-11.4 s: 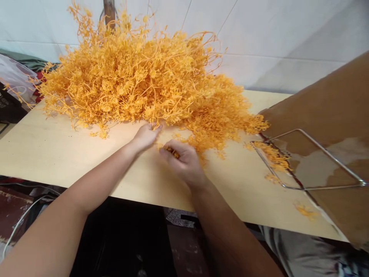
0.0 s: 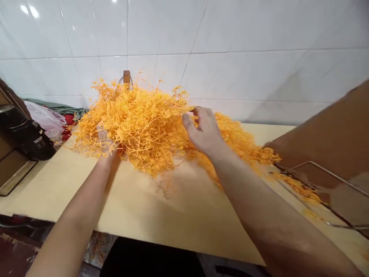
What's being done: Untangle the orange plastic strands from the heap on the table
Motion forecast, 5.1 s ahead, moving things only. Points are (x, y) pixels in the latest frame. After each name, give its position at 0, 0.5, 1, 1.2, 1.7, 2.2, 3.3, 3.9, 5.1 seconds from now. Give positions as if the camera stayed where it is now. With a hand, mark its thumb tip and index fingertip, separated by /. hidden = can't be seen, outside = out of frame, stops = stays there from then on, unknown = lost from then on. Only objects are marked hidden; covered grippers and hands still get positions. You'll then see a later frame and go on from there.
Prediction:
tangled heap of orange plastic strands: (135, 125) (142, 127) (150, 128) (148, 127) (141, 123) (141, 119) (146, 119) stops
right hand: (182, 115)/(185, 115) (176, 140)/(190, 120) (194, 160)/(198, 154) (201, 163)/(201, 159) (176, 158)/(180, 161) (165, 166)/(163, 168) (168, 184)/(177, 195) (210, 142)/(207, 148) (184, 166)/(179, 167)

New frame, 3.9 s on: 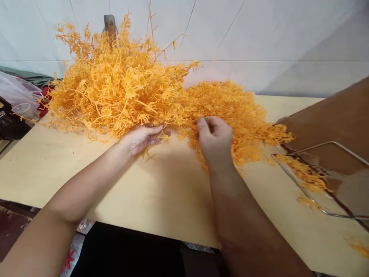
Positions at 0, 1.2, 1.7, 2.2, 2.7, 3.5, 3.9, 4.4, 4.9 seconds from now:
tangled heap of orange plastic strands: (118, 86) (118, 90) (119, 90) (118, 91) (122, 91) (123, 90) (113, 93) (111, 91) (110, 91)
left hand: (163, 126)/(167, 127) (161, 130)/(162, 132) (169, 129)/(167, 134) (173, 136)/(164, 145) (173, 136)/(170, 142) (181, 134)/(182, 132) (161, 119)/(162, 123) (157, 122)/(152, 130) (156, 124)/(157, 126)
right hand: (197, 117)/(194, 125) (159, 147)/(153, 148) (172, 127)/(170, 136) (212, 116)/(219, 130) (194, 114)/(183, 127) (183, 125)/(184, 128) (157, 149)/(160, 156) (156, 158)/(158, 166) (188, 129)/(183, 127)

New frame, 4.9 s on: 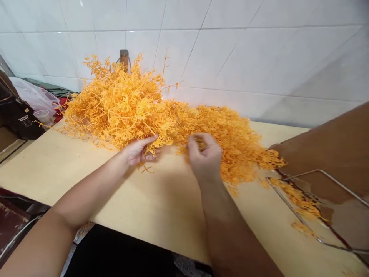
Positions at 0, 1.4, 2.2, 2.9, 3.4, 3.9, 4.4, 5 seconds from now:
tangled heap of orange plastic strands: (121, 106) (116, 99) (120, 114) (125, 110) (130, 110) (127, 105) (127, 102) (124, 101)
left hand: (157, 137)/(159, 139) (210, 105)/(209, 111) (102, 143)/(97, 131) (116, 130)/(109, 121) (121, 124)/(114, 107) (152, 150)/(160, 135) (151, 142)/(155, 130) (142, 140)/(149, 126)
right hand: (185, 144)/(182, 142) (152, 156)/(144, 151) (149, 158)/(140, 149) (159, 151)/(153, 141) (165, 149)/(163, 145) (159, 151)/(162, 152) (152, 158)/(154, 166) (150, 165)/(146, 171)

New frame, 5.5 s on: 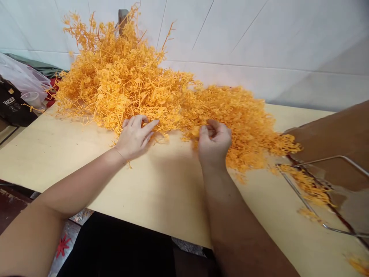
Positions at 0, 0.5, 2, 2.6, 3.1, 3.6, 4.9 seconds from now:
left hand: (151, 133)/(157, 122) (149, 142)/(153, 141) (147, 136)/(158, 124) (148, 137)/(159, 121) (137, 132)/(148, 116) (141, 137)/(152, 120) (146, 136)/(155, 119)
right hand: (201, 126)/(203, 122) (160, 132)/(165, 126) (171, 132)/(173, 136) (159, 139)/(169, 148) (164, 144)/(177, 158) (232, 121)/(233, 141) (155, 149)/(171, 161)

